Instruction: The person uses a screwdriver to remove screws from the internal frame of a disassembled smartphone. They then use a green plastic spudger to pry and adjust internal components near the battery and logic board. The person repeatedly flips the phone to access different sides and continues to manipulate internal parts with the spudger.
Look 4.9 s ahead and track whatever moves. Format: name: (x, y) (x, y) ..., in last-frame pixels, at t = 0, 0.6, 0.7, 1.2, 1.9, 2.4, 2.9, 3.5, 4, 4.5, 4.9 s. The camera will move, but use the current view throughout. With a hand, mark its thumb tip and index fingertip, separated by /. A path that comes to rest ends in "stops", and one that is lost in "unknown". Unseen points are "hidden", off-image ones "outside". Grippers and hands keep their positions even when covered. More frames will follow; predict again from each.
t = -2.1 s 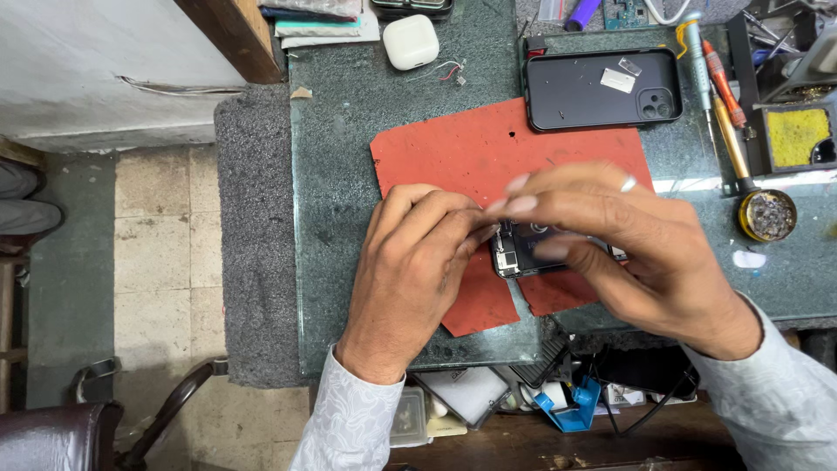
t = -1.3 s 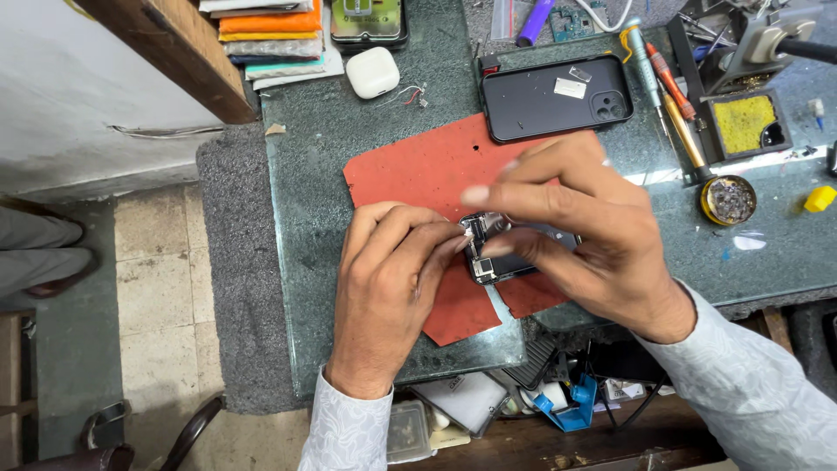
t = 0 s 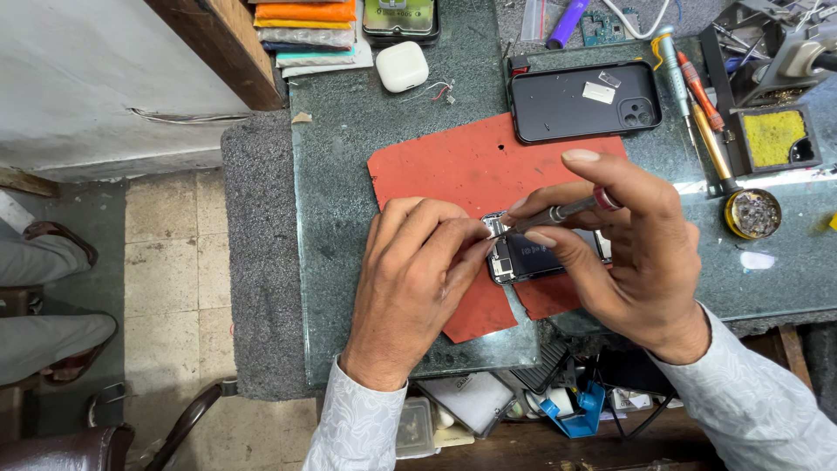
silver screwdriver with red cap: (560, 213) (745, 179) (742, 173) (729, 173) (737, 178) (714, 203) (693, 212) (687, 213) (693, 212) (704, 216) (698, 203)
green screwdriver: hidden hidden hidden hidden hidden hidden hidden (298, 179) (442, 183) (457, 164) (615, 171)
left hand: (491, 249)/(478, 234) (506, 212)/(507, 194) (522, 171)/(521, 158) (550, 116)/(547, 104) (551, 114)/(544, 102) (491, 245)/(480, 195) (72, 402)/(67, 337) (108, 342)/(163, 236) (455, 223)/(400, 183) (458, 175)/(456, 160) (591, 178)/(586, 159)
right hand: (543, 223)/(580, 156) (707, 177)/(827, 142) (711, 179)/(823, 144) (696, 173)/(802, 132) (711, 176)/(789, 165) (704, 200)/(724, 202) (681, 213)/(693, 210) (678, 213)/(689, 210) (680, 212)/(690, 206) (684, 201)/(701, 189) (624, 197)/(645, 161)

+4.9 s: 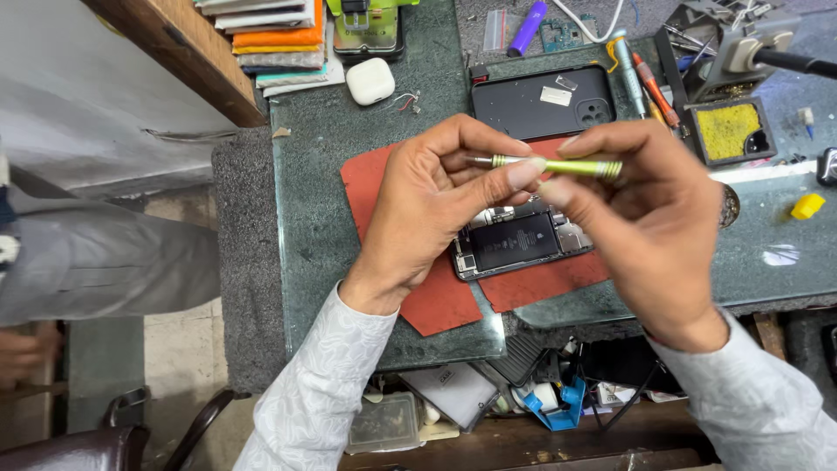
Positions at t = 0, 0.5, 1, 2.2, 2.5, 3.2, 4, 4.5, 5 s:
silver screwdriver with red cap: (643, 196) (632, 179) (621, 163) stops
green screwdriver: (549, 166) (567, 177) (541, 190) hidden hidden hidden (496, 197) (497, 195) (507, 195)
left hand: (522, 173)/(520, 156) (473, 170)/(471, 163) (462, 197)/(473, 189) (459, 201)/(471, 195) stops
right hand: (557, 191)/(575, 156) (565, 173)/(599, 131) (540, 190)/(544, 146) (496, 206)/(498, 176) (513, 196)/(494, 170) (518, 205)/(490, 180) (518, 197)/(498, 175) (508, 216)/(498, 169) (522, 195)/(498, 154)

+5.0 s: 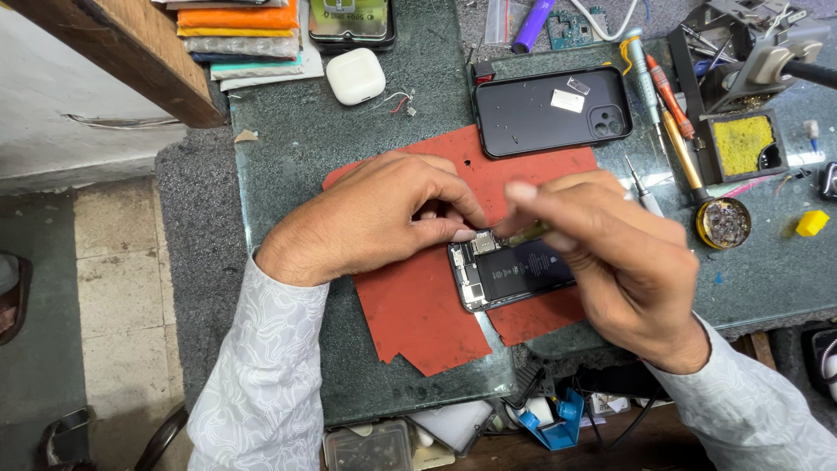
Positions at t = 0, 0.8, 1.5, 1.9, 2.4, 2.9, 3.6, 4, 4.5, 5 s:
green screwdriver: (526, 234) (562, 216) (577, 218) (585, 216) (556, 196) (541, 207) (533, 213) (524, 221) (517, 214) (514, 216)
left hand: (467, 237)/(478, 224) (471, 241)/(481, 226) (494, 255)/(499, 230) (501, 248)/(497, 234) (485, 211)/(478, 201) (482, 214)/(478, 202) (482, 215)/(476, 202) (483, 219)/(474, 205) (474, 219)/(472, 207) (476, 231)/(469, 214)
right hand: (542, 234)/(520, 192) (534, 229)/(562, 164) (546, 230)/(587, 171) (556, 229)/(610, 171) (529, 210)/(557, 143) (511, 220)/(535, 158) (521, 216)/(519, 176) (504, 235)/(511, 190) (507, 232)/(507, 188) (510, 231)/(508, 212)

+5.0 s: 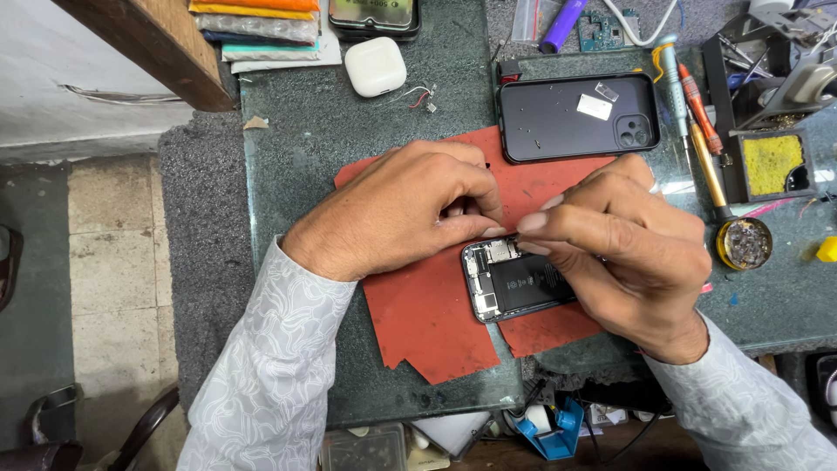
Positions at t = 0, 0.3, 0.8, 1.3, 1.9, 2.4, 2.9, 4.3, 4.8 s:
green screwdriver: (540, 226) (538, 227) (543, 222) (545, 226) (546, 227) (552, 226) (551, 224) (567, 210) (570, 210)
right hand: (534, 240)/(536, 221) (538, 230)/(533, 203) (551, 229)/(544, 201) (549, 233)/(548, 200) (553, 226)/(540, 187) (534, 236)/(545, 188) (545, 230)/(545, 165) (541, 226)/(571, 154) (542, 224)/(575, 152)

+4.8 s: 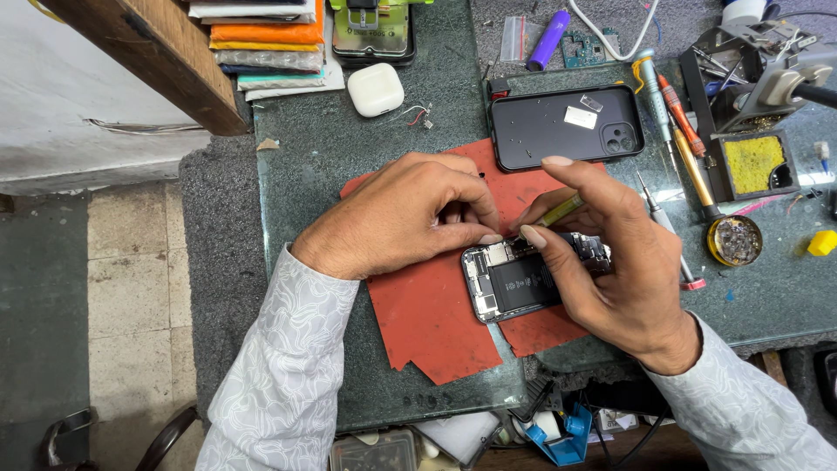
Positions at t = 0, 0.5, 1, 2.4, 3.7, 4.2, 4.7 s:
green screwdriver: (557, 212) (559, 213) (577, 212) (674, 195) (674, 199) (665, 202) (562, 207)
left hand: (491, 242)/(488, 225) (491, 242)/(488, 227) (490, 243)/(495, 229) (519, 213)/(508, 199) (533, 127)/(518, 115) (517, 77)/(490, 90) (491, 66)/(470, 79)
right hand: (533, 226)/(558, 158) (532, 227)/(564, 162) (546, 223)/(600, 159) (631, 200)/(706, 148) (627, 206)/(705, 145) (628, 213)/(702, 154) (538, 222)/(565, 159)

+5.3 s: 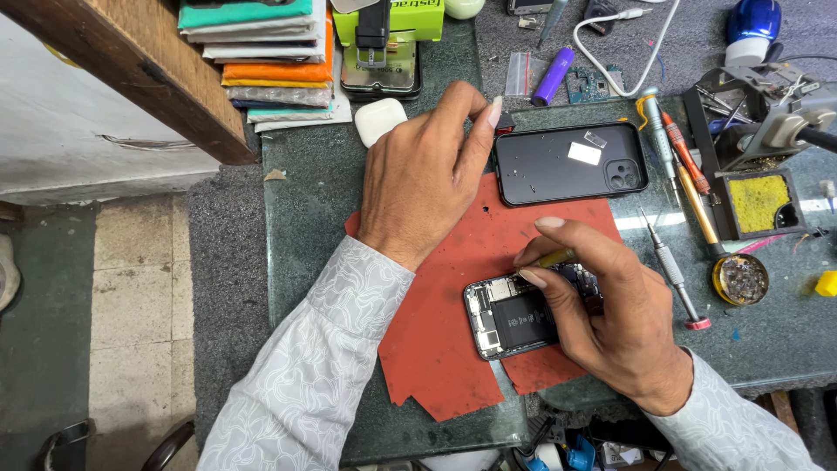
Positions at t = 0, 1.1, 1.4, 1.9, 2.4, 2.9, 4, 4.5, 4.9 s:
green screwdriver: (551, 258) (534, 273) (533, 273) (531, 275) (530, 276) (528, 279) (530, 279) (533, 264) (556, 254)
left hand: (494, 113)/(475, 123) (489, 307)/(481, 241) (508, 369)/(480, 272) (504, 374)/(489, 272) (518, 384)/(487, 279) (505, 284)/(517, 261) (515, 284)/(505, 257) (514, 284)/(509, 245) (495, 248)/(502, 220)
right hand: (533, 269)/(555, 220) (516, 278)/(525, 248) (513, 281)/(521, 241) (531, 275)/(528, 244) (521, 287)/(523, 250) (514, 295)/(508, 252) (521, 294)/(513, 250) (533, 281)/(520, 216) (539, 271)/(548, 209)

